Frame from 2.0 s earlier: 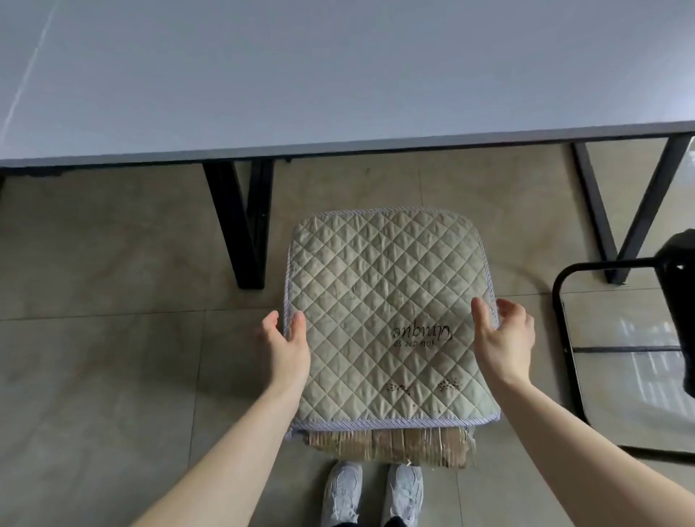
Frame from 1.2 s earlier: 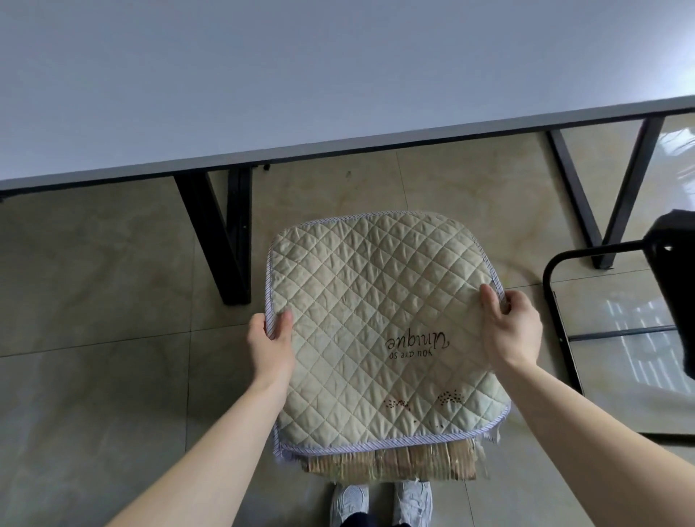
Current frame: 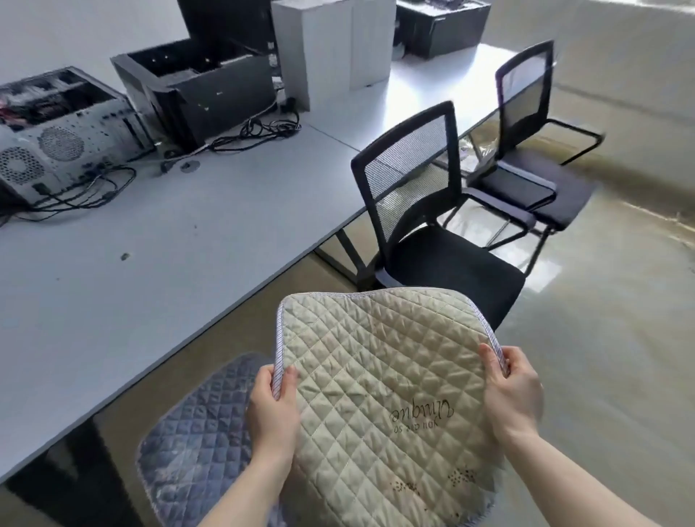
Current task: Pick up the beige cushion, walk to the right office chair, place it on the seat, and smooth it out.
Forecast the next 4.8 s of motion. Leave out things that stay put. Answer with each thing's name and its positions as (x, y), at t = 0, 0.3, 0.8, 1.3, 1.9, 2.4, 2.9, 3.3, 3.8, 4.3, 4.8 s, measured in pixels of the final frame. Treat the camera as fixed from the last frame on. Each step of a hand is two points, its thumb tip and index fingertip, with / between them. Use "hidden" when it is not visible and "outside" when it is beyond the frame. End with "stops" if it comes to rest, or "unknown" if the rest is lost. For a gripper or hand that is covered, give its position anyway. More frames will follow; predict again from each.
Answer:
beige quilted cushion: (389, 404) (488, 390) outside outside outside outside outside outside outside outside outside
left hand: (290, 365)/(293, 383) (386, 318)/(383, 333) (632, 291)/(615, 303) outside outside outside outside outside outside outside outside
right hand: (488, 342)/(488, 363) (616, 354)/(613, 377) outside outside outside outside outside outside outside outside outside

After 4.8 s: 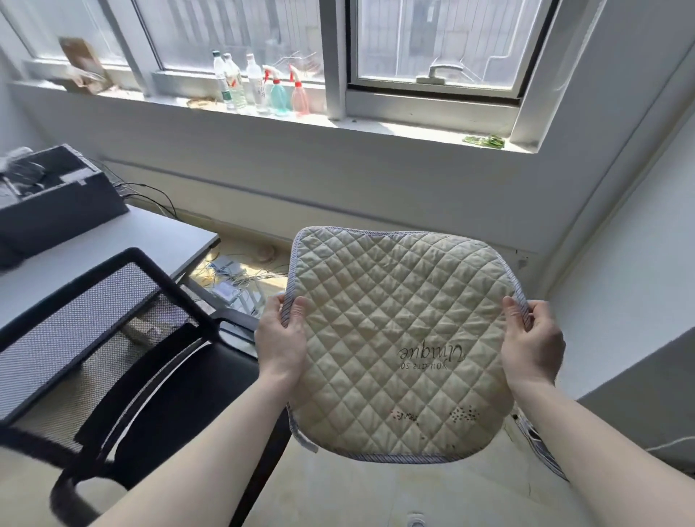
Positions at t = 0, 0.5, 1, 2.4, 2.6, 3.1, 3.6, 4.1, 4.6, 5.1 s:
beige quilted cushion: (402, 343) (360, 278) (268, 311) (203, 425) stops
left hand: (303, 294)/(300, 301) (263, 290)/(263, 302) (173, 368)/(178, 375) (157, 494)/(163, 502) (164, 496)/(168, 505) (172, 502)/(174, 513) (194, 432)/(172, 426) (180, 463)/(153, 462) (215, 461)/(192, 458) (224, 466)/(195, 472)
right hand: (510, 296)/(515, 315) (419, 238)/(426, 252) (315, 256)/(324, 266) (247, 365)/(258, 368) (248, 366)/(260, 369) (256, 371)/(266, 373) (193, 421)/(187, 405) (230, 386)/(230, 368) (236, 419)/(231, 401) (256, 413)/(253, 394)

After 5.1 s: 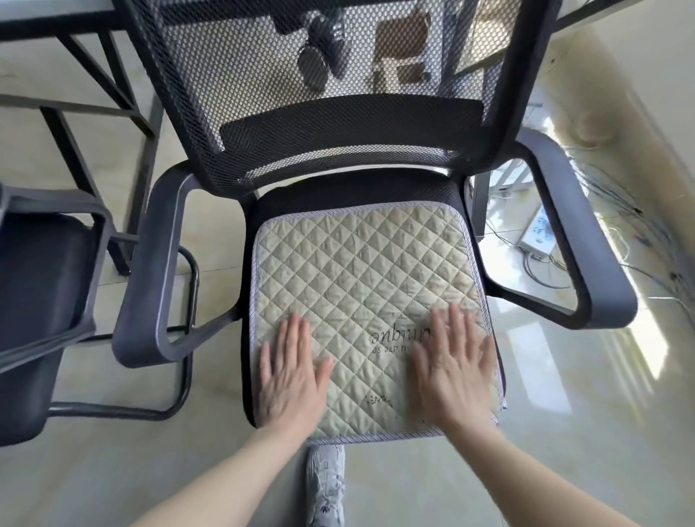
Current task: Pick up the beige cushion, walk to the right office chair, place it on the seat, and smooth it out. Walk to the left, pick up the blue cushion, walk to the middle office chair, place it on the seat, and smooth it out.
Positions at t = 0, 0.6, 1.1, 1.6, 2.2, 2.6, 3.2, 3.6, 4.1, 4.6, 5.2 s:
left hand: (325, 354)/(298, 315) (323, 392)/(301, 347) (308, 333)/(280, 285) (247, 115)/(235, 106) unknown
right hand: (419, 341)/(438, 308) (451, 378)/(472, 340) (448, 329)/(478, 292) (405, 92)/(457, 68) unknown

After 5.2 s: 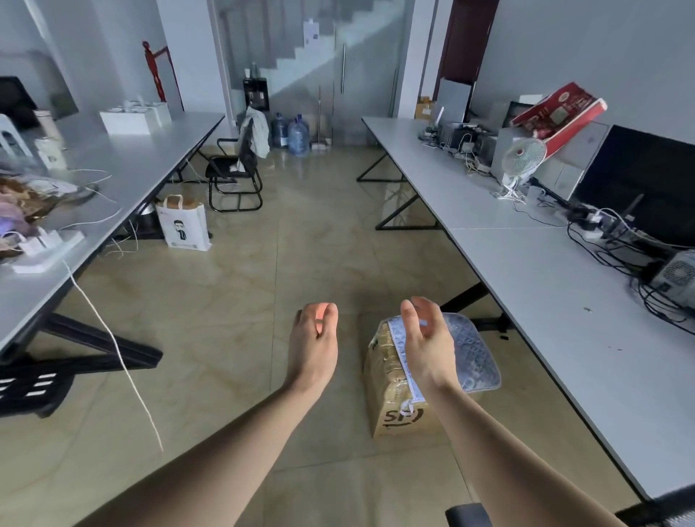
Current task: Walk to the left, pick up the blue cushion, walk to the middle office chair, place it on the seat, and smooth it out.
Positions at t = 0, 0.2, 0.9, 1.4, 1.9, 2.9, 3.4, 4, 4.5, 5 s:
blue quilted cushion: (456, 354) (456, 354) (456, 354) (456, 354) (456, 354) (456, 354) (456, 354) (434, 349) (440, 333) (453, 330)
left hand: (328, 305)/(334, 307) (314, 277)/(319, 281) (283, 210)/(286, 214) (323, 201)/(325, 204) (382, 206)/(383, 210) (422, 279)/(419, 282) (420, 308)/(417, 308) (431, 313)/(424, 314) (444, 295)/(436, 294) (462, 289)/(453, 287)
right hand: (407, 303)/(409, 297) (385, 276)/(389, 273) (333, 213)/(343, 217) (364, 205)/(372, 210) (416, 211)/(421, 216) (457, 320)/(463, 331) (455, 373)/(462, 393) (468, 382)/(457, 388) (480, 366)/(469, 372) (502, 360)/(493, 369)

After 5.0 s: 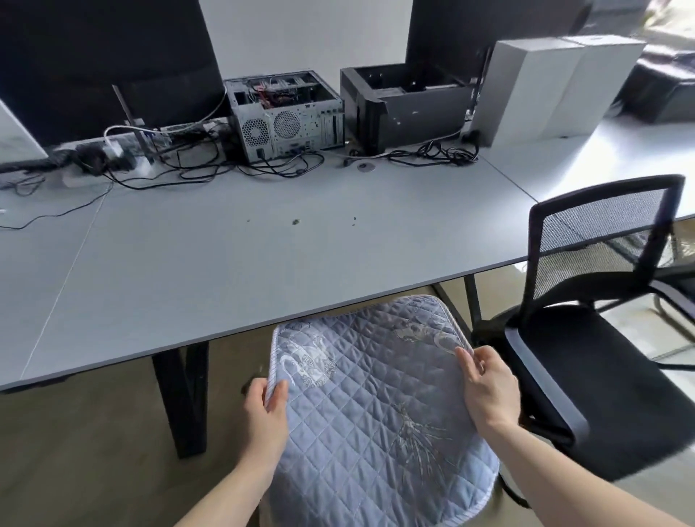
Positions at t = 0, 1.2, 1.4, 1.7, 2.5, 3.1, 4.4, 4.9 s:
blue quilted cushion: (380, 415) outside outside outside hidden outside outside outside
left hand: (282, 381)/(277, 402) outside outside outside unknown
right hand: (461, 346)/(467, 362) outside unknown

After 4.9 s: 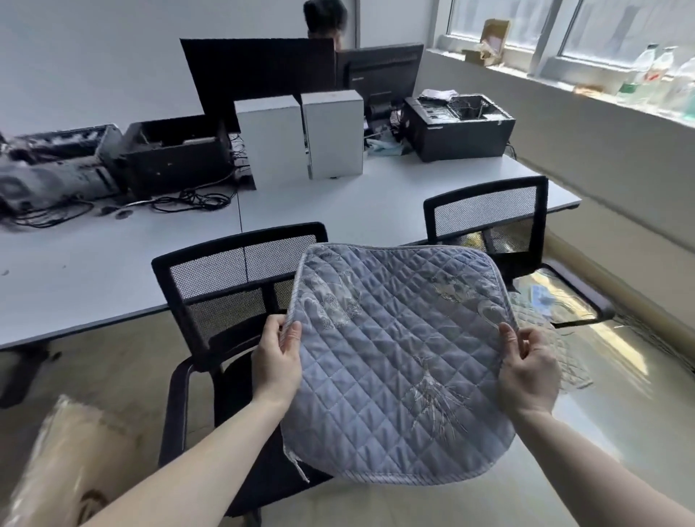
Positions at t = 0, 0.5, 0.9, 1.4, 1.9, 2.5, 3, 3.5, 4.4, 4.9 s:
blue quilted cushion: (400, 362) (303, 367) (277, 388) (276, 411) (288, 425) (295, 427) stops
left hand: (297, 322)/(296, 330) (208, 356)/(207, 365) (189, 391)/(188, 399) (200, 410)/(200, 420) (219, 427)/(219, 435) (235, 430)/(223, 424) (270, 401)/(262, 386) (260, 412)/(239, 401) (288, 455)/(273, 443) (263, 468)/(241, 457)
right hand: (504, 324)/(507, 342) (381, 317)/(389, 333) (343, 335)/(351, 348) (334, 361)/(342, 373) (338, 380)/(345, 392) (334, 388)/(346, 383) (288, 388)/(292, 371) (312, 383)/(323, 365) (303, 437)/(311, 413) (339, 441)/(351, 419)

